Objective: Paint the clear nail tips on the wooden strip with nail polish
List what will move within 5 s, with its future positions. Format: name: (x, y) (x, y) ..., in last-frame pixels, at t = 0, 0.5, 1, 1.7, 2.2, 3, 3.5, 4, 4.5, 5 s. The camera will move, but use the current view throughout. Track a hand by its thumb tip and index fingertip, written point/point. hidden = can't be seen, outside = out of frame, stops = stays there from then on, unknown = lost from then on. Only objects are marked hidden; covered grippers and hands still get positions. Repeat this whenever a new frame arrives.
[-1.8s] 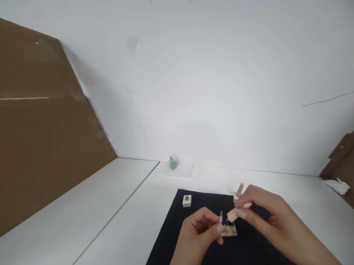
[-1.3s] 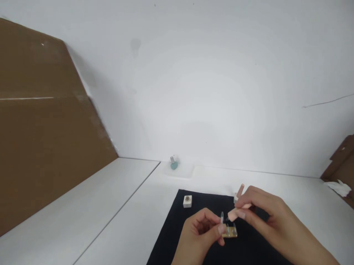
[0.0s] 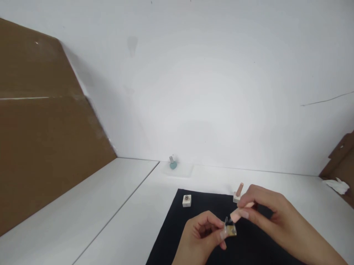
pink nail polish brush cap: (240, 212) (253, 187) (264, 185) (272, 185) (271, 186) (270, 186) (268, 185) (269, 177) (230, 212) (226, 213)
square white nail polish bottle: (186, 201) (186, 201) (186, 201) (186, 201) (186, 201) (186, 201) (186, 201) (186, 201) (205, 205) (204, 206)
clear nail tip on small stand: (226, 224) (195, 229) (222, 248) (215, 228) stops
left hand: (233, 229)/(224, 233) (201, 229)/(192, 236) (225, 247)/(218, 259) (214, 229)/(213, 232) (209, 229)/(213, 231) (209, 232)/(214, 232) (206, 241)/(204, 242) (188, 206)/(187, 197) (202, 212)/(204, 200) (200, 215)/(204, 206)
right hand: (239, 204)/(240, 214) (255, 183)/(252, 188) (267, 183)/(262, 186) (275, 183)/(271, 188) (275, 184)/(272, 186) (273, 183)/(269, 187) (273, 182)/(269, 185) (274, 179)/(269, 174) (234, 213)/(229, 213) (231, 215)/(225, 218)

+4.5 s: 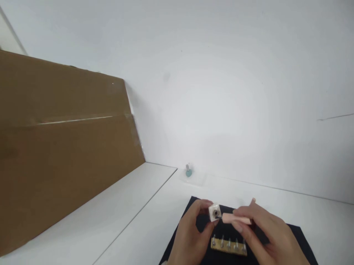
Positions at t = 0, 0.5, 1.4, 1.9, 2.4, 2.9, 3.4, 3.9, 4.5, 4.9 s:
pink nail polish brush cap: (234, 219) (230, 219) (235, 211) (235, 211) (243, 209) (246, 206) (245, 209) (243, 207) stops
square white nail polish bottle: (215, 213) (213, 214) (221, 231) (219, 221) (226, 222) (226, 217) (231, 228) (226, 218) (227, 219) (224, 214)
left hand: (211, 218)/(213, 207) (209, 220)/(213, 212) (227, 231)/(226, 224) (222, 228)/(224, 213) (235, 223)/(232, 215) (234, 223)/(233, 213) (240, 228)/(236, 225) (233, 225)/(231, 213) (232, 225)/(234, 215) (229, 221)/(231, 211)
right hand: (237, 220)/(234, 220) (235, 221)/(230, 223) (234, 206)/(231, 204) (234, 206)/(232, 210) (243, 203)/(241, 207) (245, 199)/(244, 206) (243, 201)/(242, 206) (241, 200)/(242, 203) (241, 200)/(244, 209) (239, 203)/(241, 208)

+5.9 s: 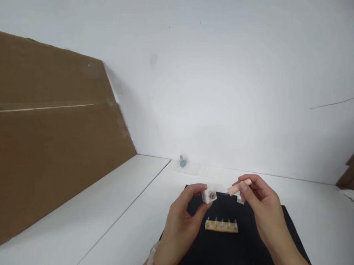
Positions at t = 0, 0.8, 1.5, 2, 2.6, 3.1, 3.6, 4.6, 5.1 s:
pink nail polish brush cap: (238, 187) (229, 197) (249, 180) (256, 181) (263, 172) (256, 175) (259, 176) (258, 177) (260, 178)
square white nail polish bottle: (209, 196) (214, 198) (232, 182) (237, 181) (220, 178) (200, 194) (197, 195) stops
clear nail tip on small stand: (208, 223) (208, 223) (208, 223) (208, 223) (208, 223) (208, 223) (208, 223) (209, 221) (215, 192)
left hand: (205, 200)/(207, 189) (211, 203)/(214, 190) (233, 185)/(235, 177) (238, 184)/(242, 176) (220, 181)/(222, 174) (199, 198)/(201, 192) (193, 210)/(195, 208) (209, 219)/(210, 225) (217, 194)/(216, 195)
right hand: (239, 181)/(237, 183) (227, 195)/(226, 196) (249, 177)/(249, 179) (256, 176)/(256, 178) (265, 165)/(264, 170) (259, 168)/(258, 174) (261, 167)/(259, 173) (260, 167)/(258, 175) (263, 166)/(257, 171)

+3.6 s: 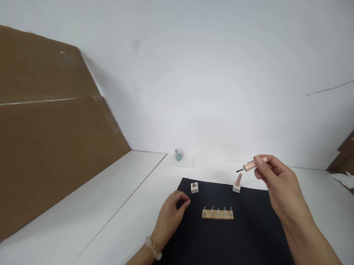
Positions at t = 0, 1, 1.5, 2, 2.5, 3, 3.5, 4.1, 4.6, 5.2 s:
pink nail polish brush cap: (253, 164) (252, 166) (253, 167) (258, 171) (251, 172) (249, 172) (250, 172) (256, 168) (249, 175) (254, 167)
clear nail tip on small stand: (204, 213) (205, 211) (210, 182) (237, 180) (237, 180) (237, 181) (238, 183) (239, 185) (235, 179) (235, 180)
left hand: (190, 200)/(192, 199) (205, 209)/(207, 213) (212, 184)/(211, 186) (234, 181)/(237, 186) (234, 184)/(235, 191) (234, 185)/(236, 191) (234, 185)/(237, 192) (234, 188)/(237, 194) (240, 187)/(234, 187) (242, 188)/(233, 188)
right hand: (255, 156)/(254, 162) (254, 156)/(252, 164) (257, 155)/(251, 160) (262, 161)/(256, 159) (250, 165)/(248, 164) (249, 167)/(246, 165) (249, 167)/(247, 166) (253, 164)/(253, 163) (248, 165)/(248, 168) (251, 161)/(252, 165)

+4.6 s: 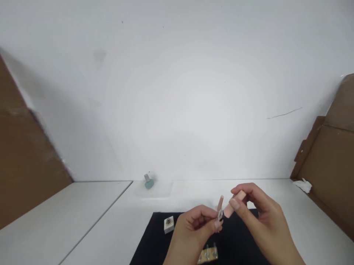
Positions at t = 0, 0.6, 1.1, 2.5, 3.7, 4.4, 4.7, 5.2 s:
pink nail polish brush cap: (234, 204) (237, 193) (237, 197) (235, 193) (237, 196) (238, 195) (235, 203) (239, 193)
clear nail tip on small stand: (220, 216) (220, 216) (220, 217) (221, 216) (225, 218) (228, 222) (229, 223) (230, 225)
left hand: (225, 219)/(219, 220) (227, 220)/(218, 220) (225, 220)/(219, 222) (230, 221)/(219, 223) (220, 220)/(222, 228) (222, 223)/(225, 231) (223, 224)/(226, 236) (227, 227)/(227, 232)
right hand: (232, 193)/(232, 195) (234, 187)/(235, 190) (234, 186)/(235, 191) (232, 186)/(235, 194) (232, 189)/(236, 197) (234, 190)/(237, 197) (230, 196)/(235, 202) (235, 188)/(238, 196)

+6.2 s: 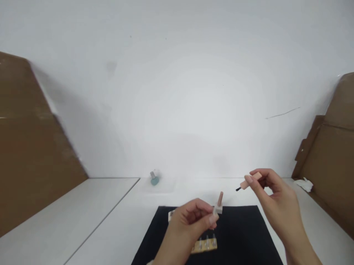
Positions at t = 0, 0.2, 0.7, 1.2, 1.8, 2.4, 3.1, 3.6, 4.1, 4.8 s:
pink nail polish brush cap: (250, 181) (251, 183) (255, 186) (252, 184) (232, 184) (200, 213) (200, 213) (175, 202) (174, 208) (174, 208)
square white nail polish bottle: (171, 216) (171, 216) (171, 216) (171, 216) (171, 216) (187, 216) (196, 225) (174, 213) (174, 217) (174, 217)
clear nail tip on small stand: (215, 211) (186, 228) (188, 242) (185, 244) (185, 246) (185, 246) (185, 246) (185, 246) (185, 246) hidden
left hand: (221, 214)/(212, 215) (192, 231)/(184, 235) (189, 242)/(188, 249) (186, 246)/(184, 252) (168, 229)/(167, 217) (187, 222)/(188, 213) (199, 231)/(199, 218) (179, 214)/(177, 209) (168, 221)/(164, 207) (223, 201)/(220, 195)
right hand: (247, 174)/(249, 181) (248, 176)/(250, 183) (251, 179)/(255, 182) (248, 178)/(252, 182) (230, 182)/(233, 181) (202, 212)/(198, 210) (199, 213)/(197, 202) (228, 187)/(228, 185) (224, 196)/(220, 198) (218, 193)/(220, 191)

